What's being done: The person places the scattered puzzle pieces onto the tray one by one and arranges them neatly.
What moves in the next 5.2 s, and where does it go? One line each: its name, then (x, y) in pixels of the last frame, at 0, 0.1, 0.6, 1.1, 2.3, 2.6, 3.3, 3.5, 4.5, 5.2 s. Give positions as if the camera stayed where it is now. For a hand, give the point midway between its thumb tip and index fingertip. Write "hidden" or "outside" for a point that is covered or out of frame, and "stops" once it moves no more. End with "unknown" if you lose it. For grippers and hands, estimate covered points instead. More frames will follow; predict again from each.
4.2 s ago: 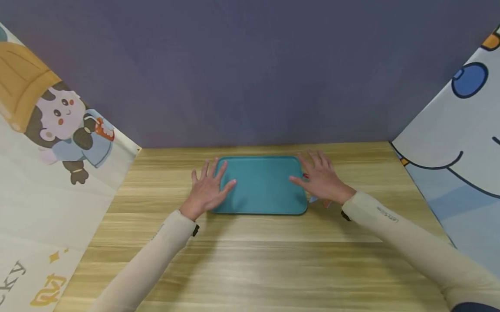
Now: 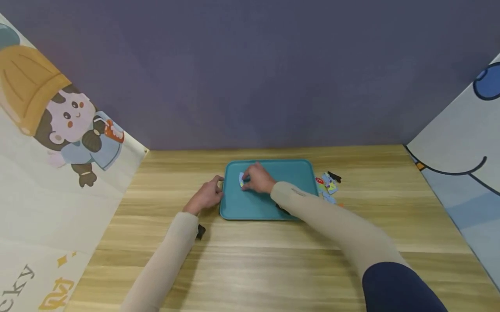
blue, yellow and purple patterned puzzle piece: (331, 186) (331, 186) (331, 186) (331, 186) (331, 186) (331, 186) (331, 186) (331, 186) (331, 184) (325, 178)
right hand: (243, 186) (242, 185) (243, 184) (258, 176) (312, 171) (321, 173) (331, 180) (336, 179) (330, 183) (326, 176)

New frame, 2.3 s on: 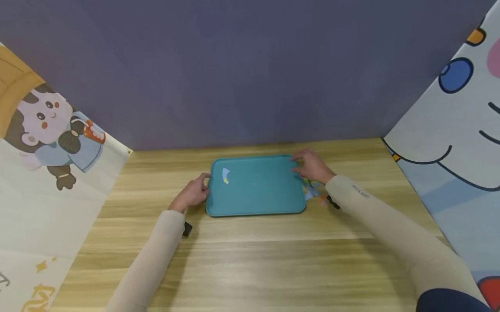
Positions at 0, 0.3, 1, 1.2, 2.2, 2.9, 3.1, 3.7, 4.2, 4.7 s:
blue, yellow and purple patterned puzzle piece: (314, 180) (314, 180) (314, 180) (314, 180) (312, 177) (307, 172) (305, 170) (285, 171) (267, 174) (250, 179)
right hand: (294, 166) (303, 167) (313, 174) (318, 173) (313, 177) (308, 171) (305, 169) (286, 169) (267, 173) (250, 179)

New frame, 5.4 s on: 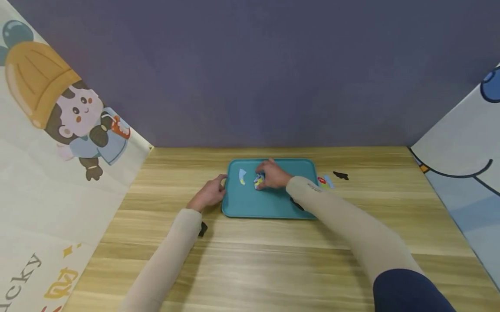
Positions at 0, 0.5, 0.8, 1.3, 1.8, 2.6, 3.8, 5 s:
red and green puzzle piece: (323, 182) (323, 182) (323, 182) (323, 182) (323, 182) (323, 182) (326, 180) (306, 167)
right hand: (257, 181) (255, 178) (259, 176) (276, 171) (297, 166) (324, 170) (326, 183) (304, 170)

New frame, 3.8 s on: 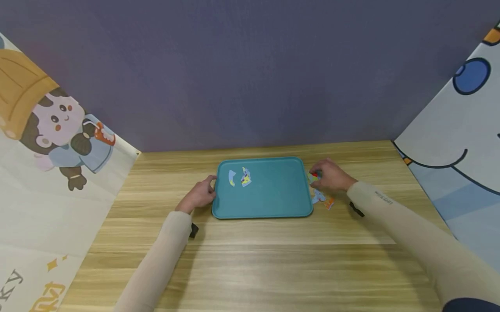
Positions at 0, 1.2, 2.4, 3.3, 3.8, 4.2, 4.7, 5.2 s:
red and green puzzle piece: (313, 178) (292, 165) (262, 175) stops
right hand: (313, 180) (291, 168) (263, 179) (260, 181) (265, 178) (275, 174) (292, 170) (306, 170)

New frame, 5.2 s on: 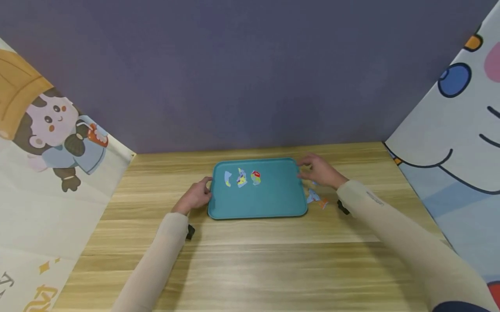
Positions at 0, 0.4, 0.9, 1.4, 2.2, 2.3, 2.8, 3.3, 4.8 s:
light blue strip puzzle piece: (312, 177) (312, 177) (315, 180) (314, 178) (302, 170) (300, 170) (291, 170) (281, 171) (270, 176)
right hand: (300, 170) (313, 178) (316, 179) (315, 179) (303, 171) (302, 171) (292, 172) (283, 173) (273, 177)

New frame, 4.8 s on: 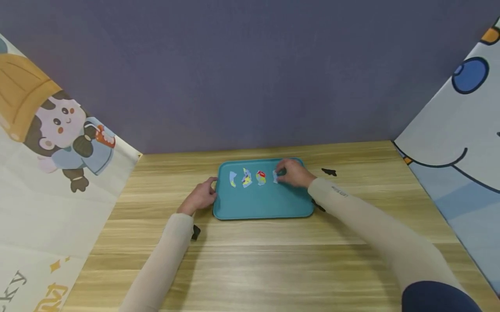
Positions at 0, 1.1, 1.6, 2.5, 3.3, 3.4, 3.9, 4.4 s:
small light blue puzzle piece: (321, 196) (321, 196) (321, 196) (320, 193) (320, 180) (319, 178) (304, 174) (288, 176)
right hand: (279, 177) (310, 177) (319, 192) (318, 196) (317, 183) (316, 180) (300, 177) (287, 177)

